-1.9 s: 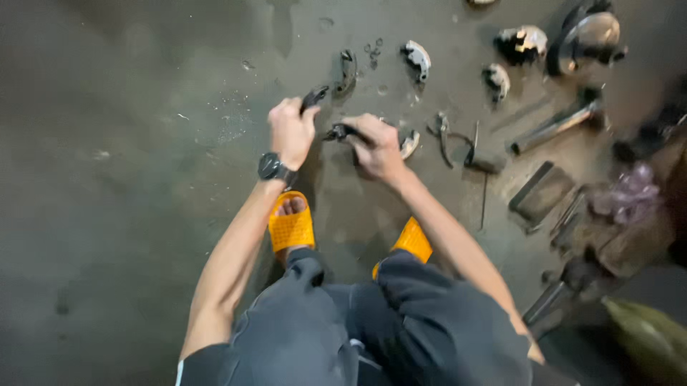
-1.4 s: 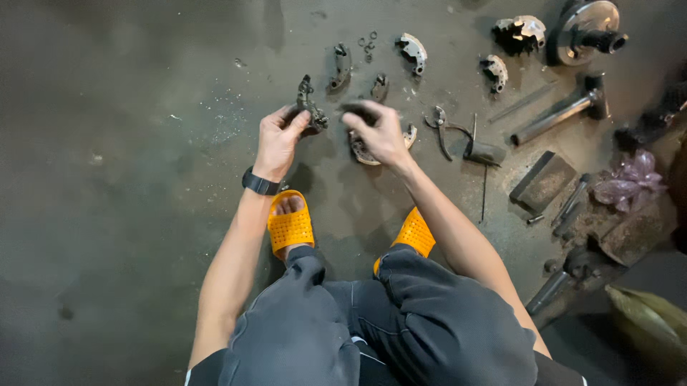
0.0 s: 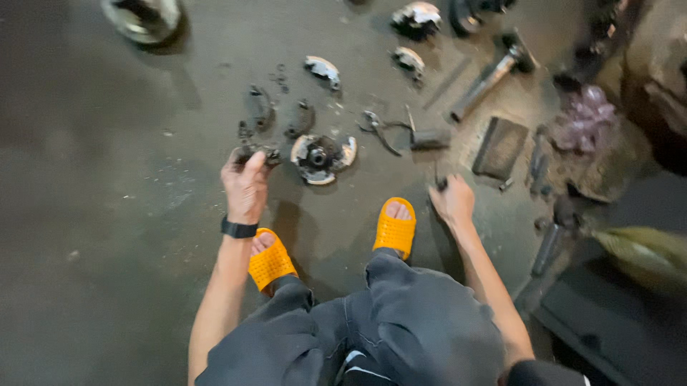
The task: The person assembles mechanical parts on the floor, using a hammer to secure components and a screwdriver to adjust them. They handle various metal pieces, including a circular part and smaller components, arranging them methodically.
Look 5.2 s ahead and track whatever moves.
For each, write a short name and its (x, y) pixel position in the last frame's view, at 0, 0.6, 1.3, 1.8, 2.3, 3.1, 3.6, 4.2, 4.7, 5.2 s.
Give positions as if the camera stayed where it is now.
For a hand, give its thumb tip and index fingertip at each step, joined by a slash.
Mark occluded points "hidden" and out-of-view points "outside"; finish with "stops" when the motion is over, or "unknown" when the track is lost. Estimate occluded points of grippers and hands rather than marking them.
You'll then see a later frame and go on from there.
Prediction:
dark curved clutch shoe: (253, 152) (220, 145) (242, 151) (254, 157) (247, 162) (268, 186) (231, 147) stops
dark curved clutch shoe: (299, 118) (299, 118) (299, 118) (299, 118) (299, 118) (299, 118) (294, 126) (275, 138) (267, 155) (259, 151)
thin metal pick rod: (437, 176) (267, 162) (277, 159) hidden hidden hidden hidden hidden (286, 154) (288, 162)
left hand: (262, 156)/(255, 152) (243, 146)/(233, 148) (262, 152)/(253, 147) (254, 147)/(264, 150) (263, 158)/(253, 147) (291, 192)/(278, 172) (250, 155)/(241, 149) (284, 146)/(282, 139) (267, 152)/(261, 149) (269, 155)/(258, 155)
right hand: (432, 190)/(443, 187) (287, 170)/(279, 163) (291, 169)/(276, 146) (288, 161)/(270, 148) (331, 129)/(325, 112) (293, 201)/(309, 193) (312, 122)/(298, 114) (288, 159)/(295, 146) (298, 162)/(291, 154) (297, 171)/(288, 162)

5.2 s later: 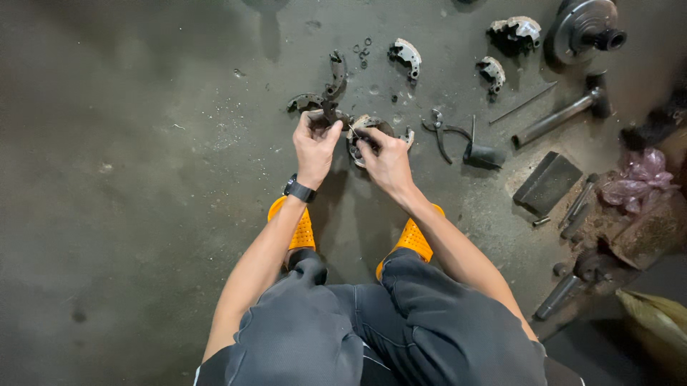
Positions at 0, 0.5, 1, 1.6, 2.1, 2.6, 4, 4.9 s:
dark curved clutch shoe: (328, 115) (341, 130) (290, 84) hidden hidden hidden hidden hidden
dark curved clutch shoe: (337, 74) (337, 74) (337, 74) (340, 73) (329, 118) (348, 163) (302, 117) (329, 124)
thin metal pick rod: (356, 133) hidden hidden (405, 137) (412, 142) (420, 162) hidden hidden
left hand: (338, 121)/(326, 118) (339, 122)/(334, 117) (291, 97)/(302, 83) (331, 74)/(343, 68) (345, 128)/(344, 121) (352, 183)/(351, 162) (315, 118)/(304, 110) (333, 124)/(325, 119)
right hand: (361, 145)/(355, 133) (364, 136)/(357, 120) (417, 120)/(410, 96) (412, 147)/(410, 132) (366, 133)/(362, 129) (351, 181)/(372, 174) (384, 128)/(387, 129) (356, 136)/(349, 118)

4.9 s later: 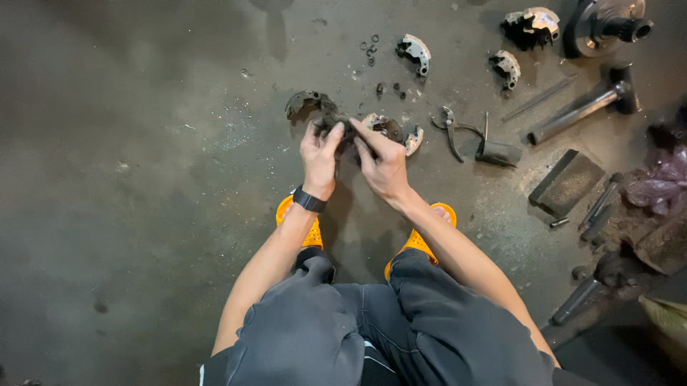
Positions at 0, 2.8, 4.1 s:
round clutch plate assembly with pale shoes: (386, 137) (386, 137) (355, 147)
right hand: (360, 137)/(353, 119) (596, 51)/(608, 45) (395, 111)/(404, 105)

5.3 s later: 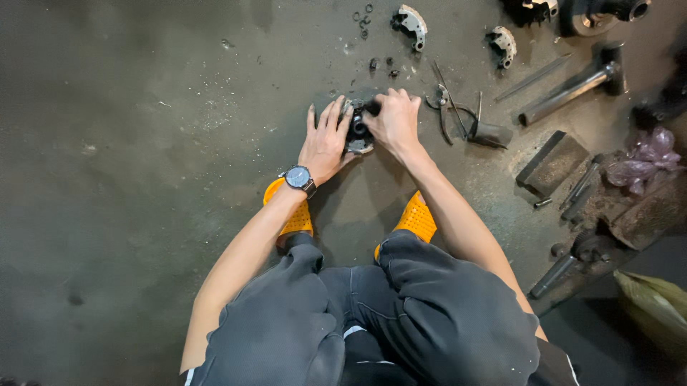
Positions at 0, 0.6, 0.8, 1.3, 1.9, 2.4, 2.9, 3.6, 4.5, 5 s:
left hand: (351, 154)/(351, 106) (366, 146)/(365, 146) (365, 150)/(363, 153) (349, 137)/(347, 123) (350, 141)/(348, 122) (357, 140)/(357, 115) (368, 138)/(368, 131) (358, 146)/(348, 106) (351, 150)/(346, 102) (350, 151)/(346, 103)
right hand: (366, 115)/(377, 113) (369, 149)/(371, 139) (372, 152)/(373, 144) (373, 118)/(380, 115) (374, 121)/(385, 121) (374, 122)/(378, 115) (371, 142)/(375, 142) (377, 120)/(380, 115) (375, 119)/(377, 117) (376, 119)/(385, 113)

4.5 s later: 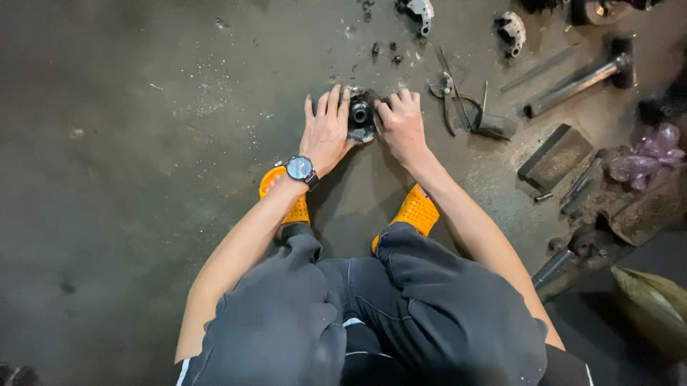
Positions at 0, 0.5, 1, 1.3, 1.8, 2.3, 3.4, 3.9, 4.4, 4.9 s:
right hand: (375, 110)/(378, 108) (377, 110)/(386, 104) (375, 114)/(382, 115) (376, 110)/(380, 114) (386, 109)/(391, 102) (377, 113)/(384, 110) (376, 112)/(382, 103) (399, 55)/(407, 35) (379, 112)/(381, 107) (378, 111)/(382, 112)

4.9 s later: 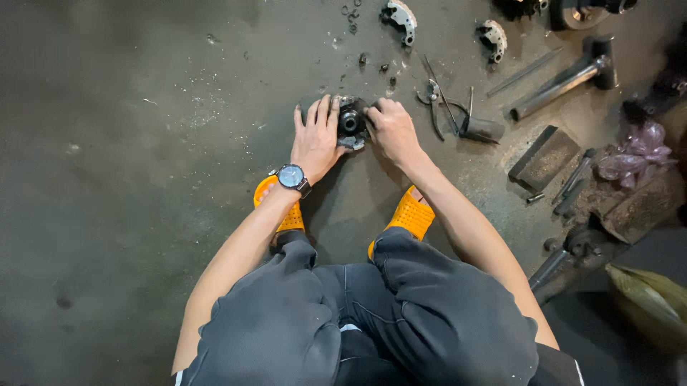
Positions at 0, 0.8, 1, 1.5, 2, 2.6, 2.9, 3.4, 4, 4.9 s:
left hand: (341, 149)/(336, 100) (343, 148)/(337, 99) (343, 149)/(336, 100) (343, 153)/(337, 101) (346, 163)/(316, 122) (338, 163)/(340, 110) (340, 162)/(336, 108) (342, 154)/(331, 102) stops
right hand: (367, 117)/(370, 117) (366, 119)/(370, 116) (368, 116)/(371, 113) (399, 126)/(399, 99) (364, 119)/(361, 87) (372, 138)/(391, 130) (382, 135)/(398, 125) (391, 94)/(395, 84) (359, 120)/(362, 117) (380, 132)/(378, 100)

